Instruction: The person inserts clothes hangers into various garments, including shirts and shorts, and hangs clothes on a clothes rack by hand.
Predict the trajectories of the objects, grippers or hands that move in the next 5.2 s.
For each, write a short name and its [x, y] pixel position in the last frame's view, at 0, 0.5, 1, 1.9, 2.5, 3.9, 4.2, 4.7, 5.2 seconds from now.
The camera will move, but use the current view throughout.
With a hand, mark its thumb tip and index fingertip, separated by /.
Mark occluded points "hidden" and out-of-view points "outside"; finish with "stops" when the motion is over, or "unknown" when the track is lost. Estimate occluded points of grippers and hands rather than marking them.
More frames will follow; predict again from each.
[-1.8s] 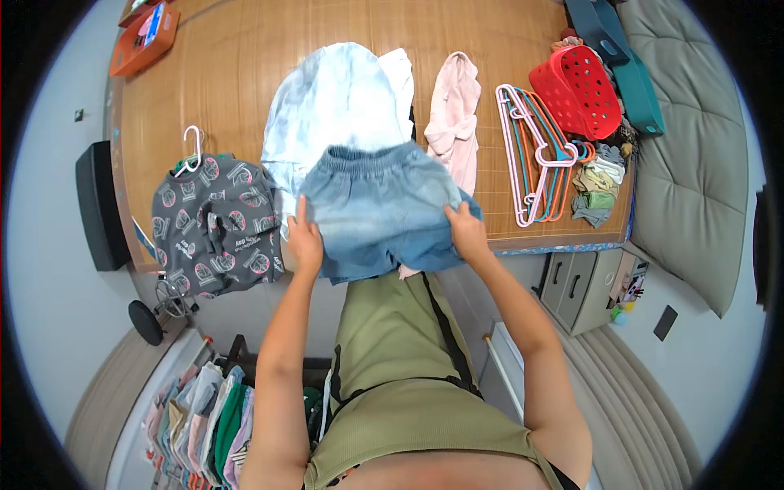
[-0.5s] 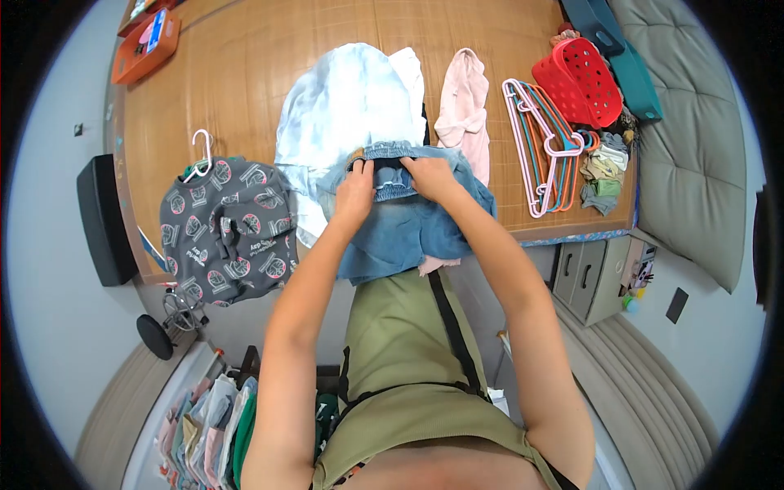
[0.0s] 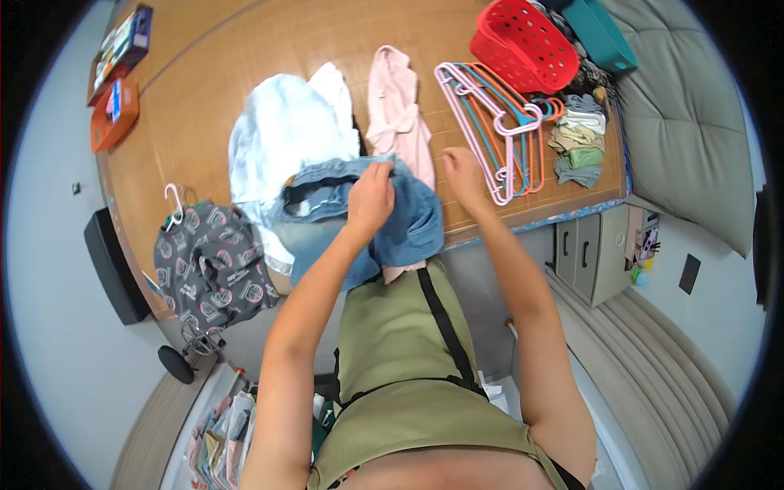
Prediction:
blue denim shorts: [361, 220] [370, 210] [370, 210] [361, 231] [340, 243] [338, 244] [328, 250] [318, 252] [315, 242]
pink plastic hanger: [488, 126] [483, 128] [483, 116] [368, 171] [342, 183] [325, 196] [310, 196] [319, 203] [315, 171]
left hand: [389, 182]/[389, 165] [508, 149]/[509, 137] [508, 120]/[516, 132] [288, 210]/[282, 208] [302, 230]/[292, 219] [294, 230]/[289, 206] [289, 228]/[286, 213] [248, 242]/[241, 235] [252, 272]/[254, 266]
right hand: [447, 157]/[447, 152] [533, 123]/[541, 128] [495, 136]/[501, 128] [368, 168]/[370, 167] [313, 200]/[314, 200] [338, 198]/[327, 194] [313, 221]/[304, 204] [325, 214]/[321, 203] [317, 201]/[314, 183]

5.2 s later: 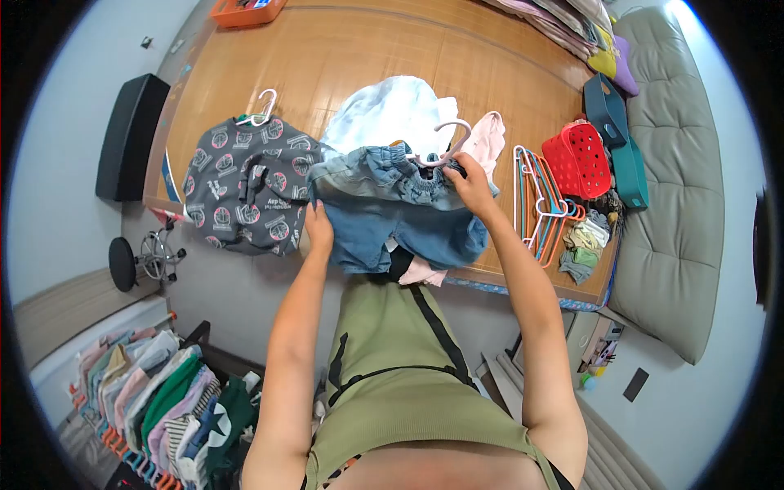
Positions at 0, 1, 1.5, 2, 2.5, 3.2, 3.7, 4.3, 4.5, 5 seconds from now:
blue denim shorts: [394, 208] [227, 181] [228, 168] [235, 159] [225, 159] [184, 271] [247, 441] [400, 471] [450, 463] [527, 458]
pink plastic hanger: [431, 157] [246, 127] [253, 119] [268, 106] [255, 105] [162, 236] [200, 429] outside outside outside
bunch of clothes on hangers with gray printed top: [251, 184] [251, 184] [251, 184] [251, 184] [262, 216] [221, 231] [256, 382] [353, 414] [389, 414] [451, 425]
left hand: [321, 201]/[320, 199] [175, 190]/[171, 193] [191, 153]/[183, 146] [268, 109]/[257, 100] [263, 108]/[256, 105] [172, 220]/[176, 215] [196, 407]/[195, 403] [335, 488]/outside outside outside
right hand: [445, 171]/[448, 159] [252, 136]/[256, 127] [260, 123]/[266, 116] [281, 86]/[272, 99] [260, 87]/[251, 98] [159, 223]/[153, 222] [193, 432]/[186, 436] outside outside outside

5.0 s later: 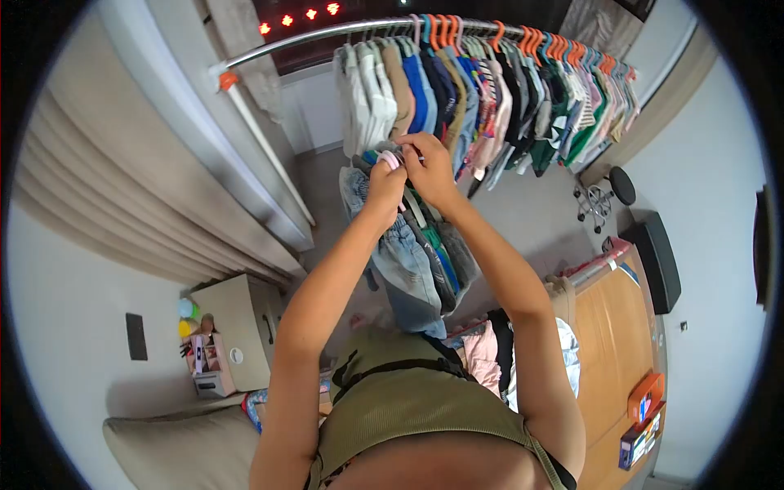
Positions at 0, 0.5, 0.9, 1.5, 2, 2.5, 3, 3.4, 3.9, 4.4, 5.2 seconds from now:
blue denim shorts: [398, 257] [337, 210] [321, 147] [321, 129] [320, 136] [324, 139] [358, 129] [409, 114] [385, 125] [373, 109] [373, 109]
pink plastic hanger: [390, 162] [295, 98] [289, 48] [305, 24] [301, 35] [309, 53] [362, 40] [393, 38] [376, 43] [377, 31] hidden
bunch of clothes on hangers with gray printed top: [439, 243] [383, 195] [361, 146] [353, 122] [345, 121] [350, 125] [397, 110] [433, 103] [417, 110] stops
left hand: [408, 168]/[414, 160] [319, 91]/[325, 87] [308, 42]/[316, 39] [323, 19]/[328, 20] [306, 45]/[302, 41] [320, 70]/[314, 78] [377, 58]/[376, 57] [409, 55]/[408, 54] [387, 53]/[389, 58] [418, 63]/[411, 50] [542, 333]/[547, 334]
right hand: [408, 148]/[402, 144] [312, 147]/[343, 119] [297, 90]/[323, 60] [304, 56]/[334, 42] [304, 57]/[328, 45] [333, 53]/[338, 52] [385, 48]/[390, 42] [418, 46]/[423, 40] [413, 55]/[417, 42] [437, 84]/[443, 71] [540, 365]/[546, 365]

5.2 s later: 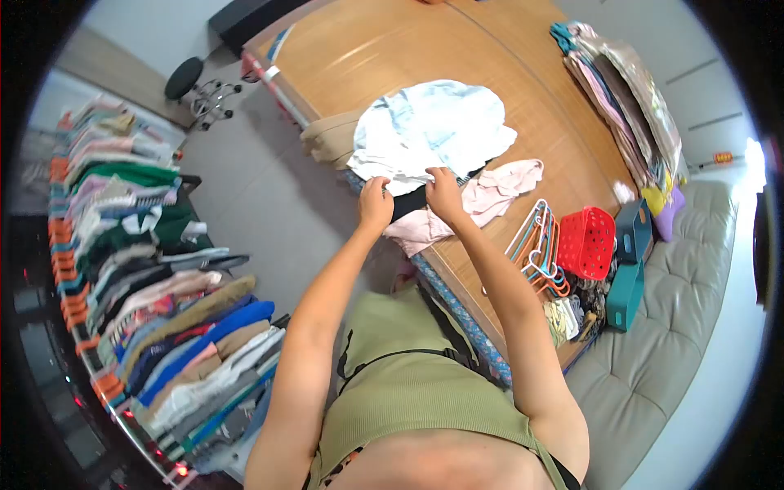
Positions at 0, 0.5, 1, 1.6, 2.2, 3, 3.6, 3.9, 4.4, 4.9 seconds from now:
pink collared shirt: [478, 200] [478, 192] [486, 180] [454, 160] [462, 160] [450, 178] [462, 164] [449, 171] [459, 170] [482, 176]
left hand: [387, 192]/[387, 183] [423, 188]/[427, 182] [469, 193]/[468, 191] [424, 151]/[425, 143] [425, 172]/[421, 170] [437, 168]/[439, 164] [455, 139]/[460, 136] [450, 144]/[454, 142] [463, 138]/[465, 125] [519, 229]/[524, 223]
right hand: [429, 181]/[428, 171] [476, 202]/[488, 196] [488, 186]/[488, 188] [480, 206]/[486, 205] [467, 211]/[469, 214] [490, 217]/[498, 209] [480, 181]/[483, 181] [476, 188]/[482, 193] [493, 190]/[488, 197] [537, 265]/[537, 274]

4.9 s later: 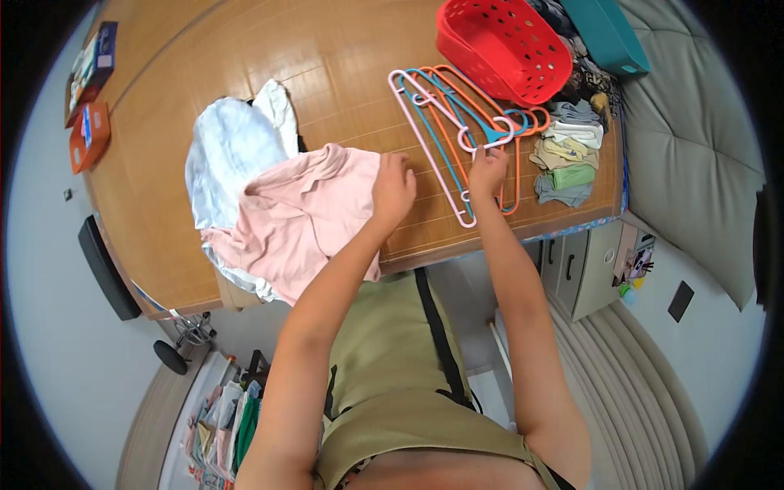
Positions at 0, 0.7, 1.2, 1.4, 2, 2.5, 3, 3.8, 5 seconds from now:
pink collared shirt: [306, 214] [316, 223] [286, 243] [276, 260] [289, 261] [300, 248] [295, 255] [274, 298] [244, 267]
pink plastic hanger: [446, 142] [380, 150] [312, 204] [291, 221] [284, 224] [279, 239] [260, 234] [240, 263] [192, 265]
left hand: [409, 172]/[405, 158] [291, 182]/[277, 178] [284, 229]/[280, 230] [245, 246]/[239, 244] [242, 238]/[245, 244] [270, 259]/[258, 244] [241, 254]/[234, 253] [213, 327]/[203, 322] [220, 320]/[219, 301]
right hand: [481, 148]/[492, 151] [406, 157]/[403, 161] [293, 202]/[299, 200] [271, 225]/[278, 227] [272, 233]/[273, 225] [299, 182]/[304, 175] [324, 196]/[327, 189] [284, 307]/[258, 302] [201, 310]/[183, 305]

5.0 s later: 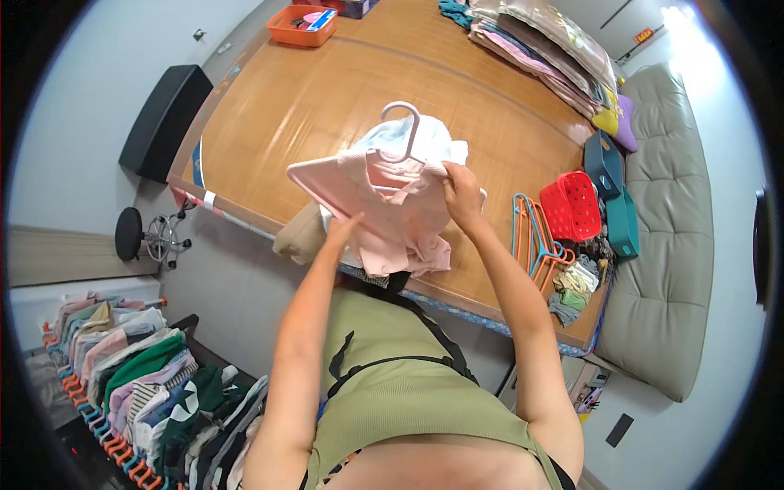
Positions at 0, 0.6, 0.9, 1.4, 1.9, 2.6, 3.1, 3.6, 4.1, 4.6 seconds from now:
pink collared shirt: [390, 208] [285, 182] [291, 181] [285, 178] stops
pink plastic hanger: [394, 165] [300, 132] [305, 126] stops
light blue satin skirt: [410, 135] [410, 135] [410, 135] [394, 159] [406, 155] [415, 225] [428, 237] [421, 248] [424, 236] [456, 225]
left hand: [362, 213]/[354, 207] [238, 171]/[231, 171] [265, 170]/[259, 158] [354, 189]/[359, 171] [381, 184]/[381, 182] [374, 194]/[369, 188] [400, 230]/[402, 218] [411, 227]/[406, 227] [416, 211]/[410, 210] [495, 242]/[494, 240]
right hand: [446, 178]/[443, 165] [309, 132]/[312, 130] [335, 130]/[338, 126] [416, 204]/[428, 187] [428, 183]/[427, 185] [458, 238]/[466, 230] [471, 239]/[473, 228] [446, 245]/[451, 259] [455, 243]/[453, 238] [528, 257]/[534, 255]

